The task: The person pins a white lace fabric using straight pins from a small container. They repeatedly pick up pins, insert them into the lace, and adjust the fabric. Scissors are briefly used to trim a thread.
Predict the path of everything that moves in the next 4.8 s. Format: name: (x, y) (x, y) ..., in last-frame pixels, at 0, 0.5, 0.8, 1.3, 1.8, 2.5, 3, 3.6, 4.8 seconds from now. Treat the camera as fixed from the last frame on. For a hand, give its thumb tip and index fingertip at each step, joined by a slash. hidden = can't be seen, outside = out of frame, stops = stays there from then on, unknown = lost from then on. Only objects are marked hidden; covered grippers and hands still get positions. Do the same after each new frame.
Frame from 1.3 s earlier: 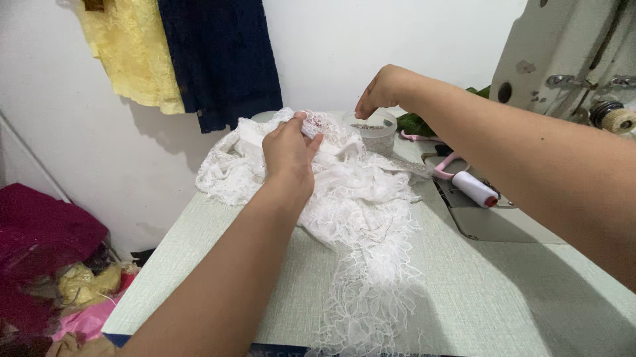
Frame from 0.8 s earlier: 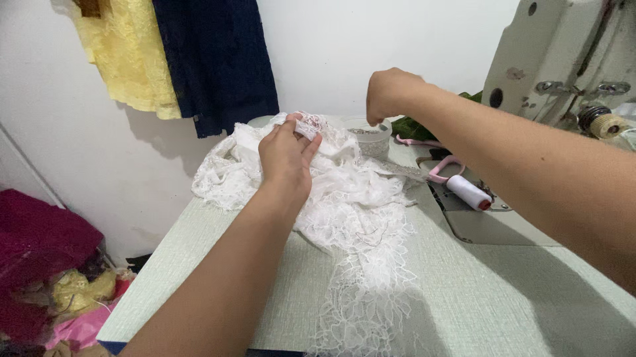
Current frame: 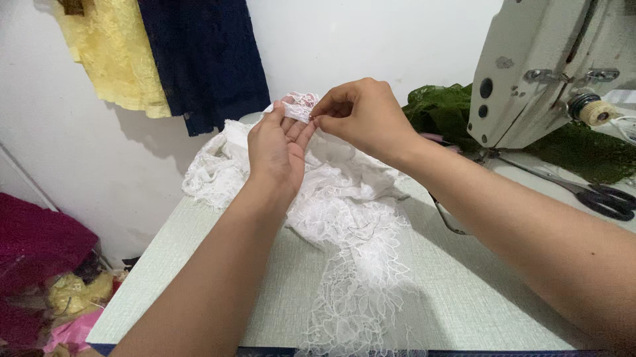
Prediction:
thin metal straight pin: hidden hidden hidden (322, 113) (339, 112) hidden hidden hidden hidden
left hand: (275, 105)/(289, 105) (277, 100)/(297, 95) (279, 101)/(296, 96) (280, 106)/(295, 101) (283, 103)/(298, 100) (288, 100)/(304, 105) (284, 107)/(297, 116) (305, 124)/(311, 133) (288, 123)/(298, 127)
right hand: (320, 123)/(317, 118) (321, 122)/(317, 119) (320, 121)/(319, 119) (319, 115)/(314, 112) (314, 115)/(315, 114) (388, 35)/(381, 40) (375, 59)/(370, 62) (371, 126)/(377, 120) (348, 126)/(345, 118)

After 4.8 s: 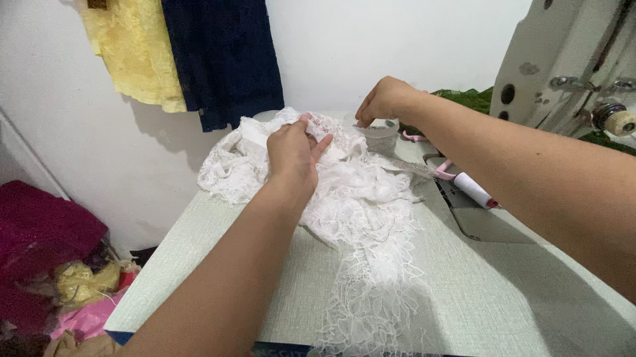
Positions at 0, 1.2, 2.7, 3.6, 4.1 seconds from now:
left hand: (305, 122)/(315, 127) (299, 122)/(311, 125) (299, 111)/(317, 113) (326, 113)/(340, 128) (331, 121)/(345, 137)
right hand: (364, 128)/(360, 119) (374, 135)/(381, 127) (345, 130)/(340, 127) (349, 129)/(340, 129) (353, 132)/(342, 134)

